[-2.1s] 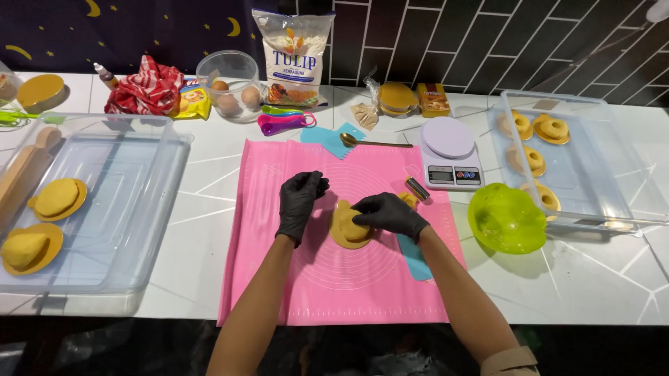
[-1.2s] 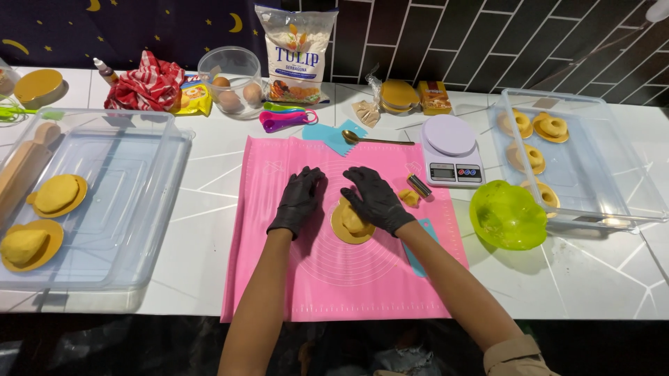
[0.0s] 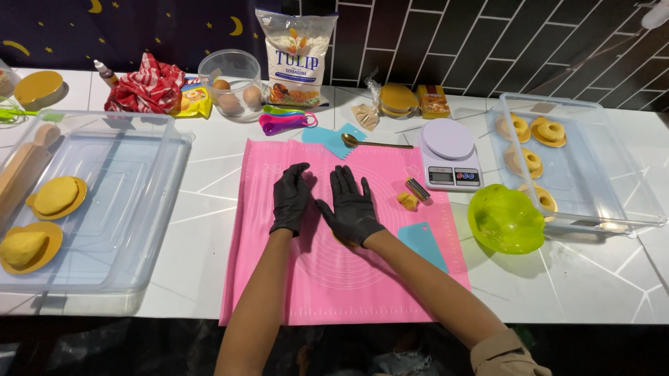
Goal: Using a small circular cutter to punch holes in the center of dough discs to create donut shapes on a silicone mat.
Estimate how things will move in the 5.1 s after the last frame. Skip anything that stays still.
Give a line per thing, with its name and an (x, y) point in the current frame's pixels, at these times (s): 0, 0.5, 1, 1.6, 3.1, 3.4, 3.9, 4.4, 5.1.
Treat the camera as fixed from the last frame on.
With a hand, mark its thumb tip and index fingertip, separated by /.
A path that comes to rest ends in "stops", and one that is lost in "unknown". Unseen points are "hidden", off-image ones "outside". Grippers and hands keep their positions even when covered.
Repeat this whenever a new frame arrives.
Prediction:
right hand: (318, 201)/(331, 174) (312, 208)/(328, 178) (343, 239)/(348, 199) (368, 244)/(357, 232) (350, 242)/(350, 211) (338, 251)/(342, 218) (331, 258)/(335, 225) (346, 255)/(347, 221) (332, 267)/(339, 223)

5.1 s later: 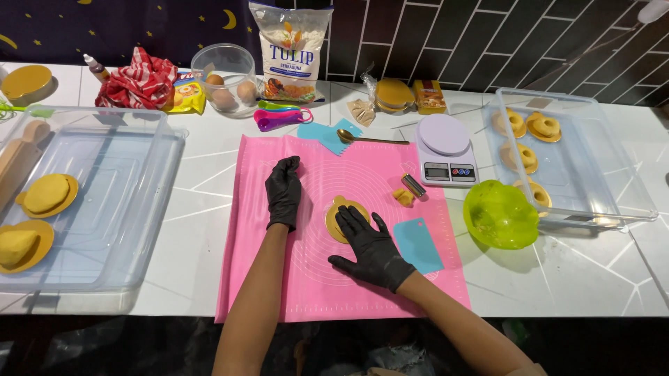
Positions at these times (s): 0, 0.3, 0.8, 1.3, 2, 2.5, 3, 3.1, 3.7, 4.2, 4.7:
right hand: (331, 262)/(338, 218) (344, 246)/(357, 203) (337, 258)/(345, 211) (337, 265)/(343, 220) (343, 256)/(350, 213) (333, 254)/(336, 215) (331, 253)/(334, 213) (339, 243)/(344, 203) (334, 248)/(338, 212) (340, 256)/(344, 217) (350, 251)/(354, 212)

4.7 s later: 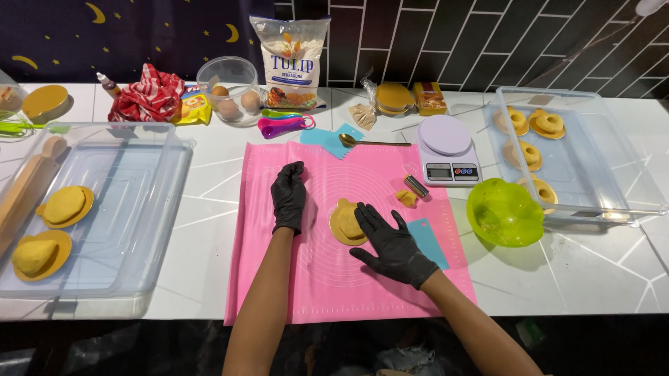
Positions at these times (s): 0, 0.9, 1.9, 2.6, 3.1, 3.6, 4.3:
right hand: (353, 253)/(356, 215) (336, 250)/(341, 212) (353, 252)/(358, 215) (335, 265)/(339, 226) (336, 256)/(340, 217) (340, 265)/(337, 227) (349, 267)/(352, 228)

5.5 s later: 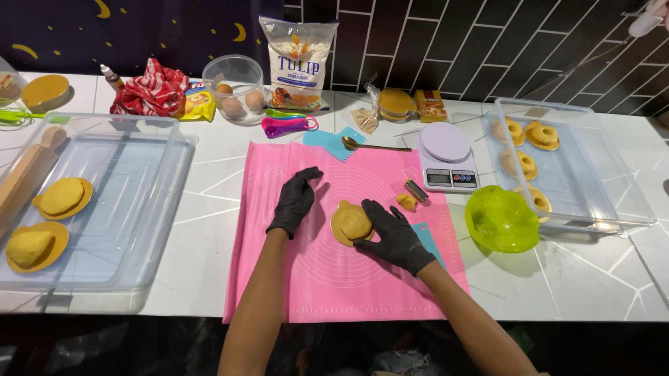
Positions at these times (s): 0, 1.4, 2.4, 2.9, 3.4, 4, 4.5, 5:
left hand: (306, 189)/(320, 171) (325, 233)/(351, 209) (321, 235)/(345, 213) (323, 238)/(343, 212) (323, 237)/(347, 213) (326, 240)/(349, 213) (338, 239)/(352, 201) (351, 246)/(347, 197)
right hand: (353, 245)/(363, 205) (357, 242)/(365, 213) (357, 241)/(365, 214) (358, 241)/(365, 213) (358, 241)/(366, 214) (358, 240)/(366, 213) (365, 236)/(370, 213) (375, 221)/(372, 204)

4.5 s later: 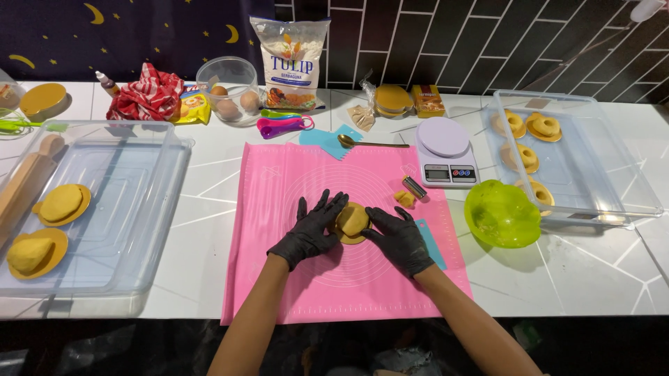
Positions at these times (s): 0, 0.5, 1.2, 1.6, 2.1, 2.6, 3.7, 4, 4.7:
left hand: (335, 238)/(347, 199) (347, 245)/(343, 195) (356, 250)/(336, 209) stops
right hand: (362, 234)/(367, 211) (372, 219)/(368, 202) (353, 249)/(361, 205) (352, 252)/(363, 206) (350, 265)/(367, 216) (350, 253)/(360, 207) (340, 242)/(340, 204) (344, 242)/(341, 203) (350, 250)/(356, 203)

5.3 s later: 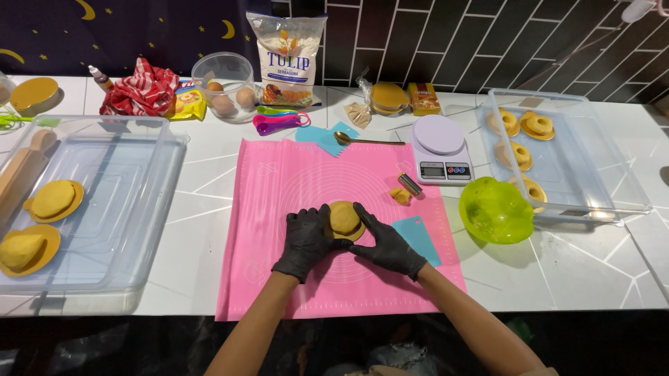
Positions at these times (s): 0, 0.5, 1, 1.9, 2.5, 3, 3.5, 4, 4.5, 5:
left hand: (353, 249)/(325, 208) (336, 247)/(323, 217) (338, 248)/(324, 213) (356, 247)/(322, 199) (343, 239)/(330, 196) (341, 242)/(324, 193) (341, 242)/(324, 194) (341, 241)/(327, 194) stops
right hand: (349, 249)/(355, 203) (347, 249)/(360, 203) (354, 234)/(362, 201) (354, 237)/(362, 208) (355, 242)/(359, 215) (338, 250)/(340, 209) (336, 253)/(335, 214) (342, 256)/(341, 220) (340, 247)/(340, 213) (341, 255)/(336, 222)

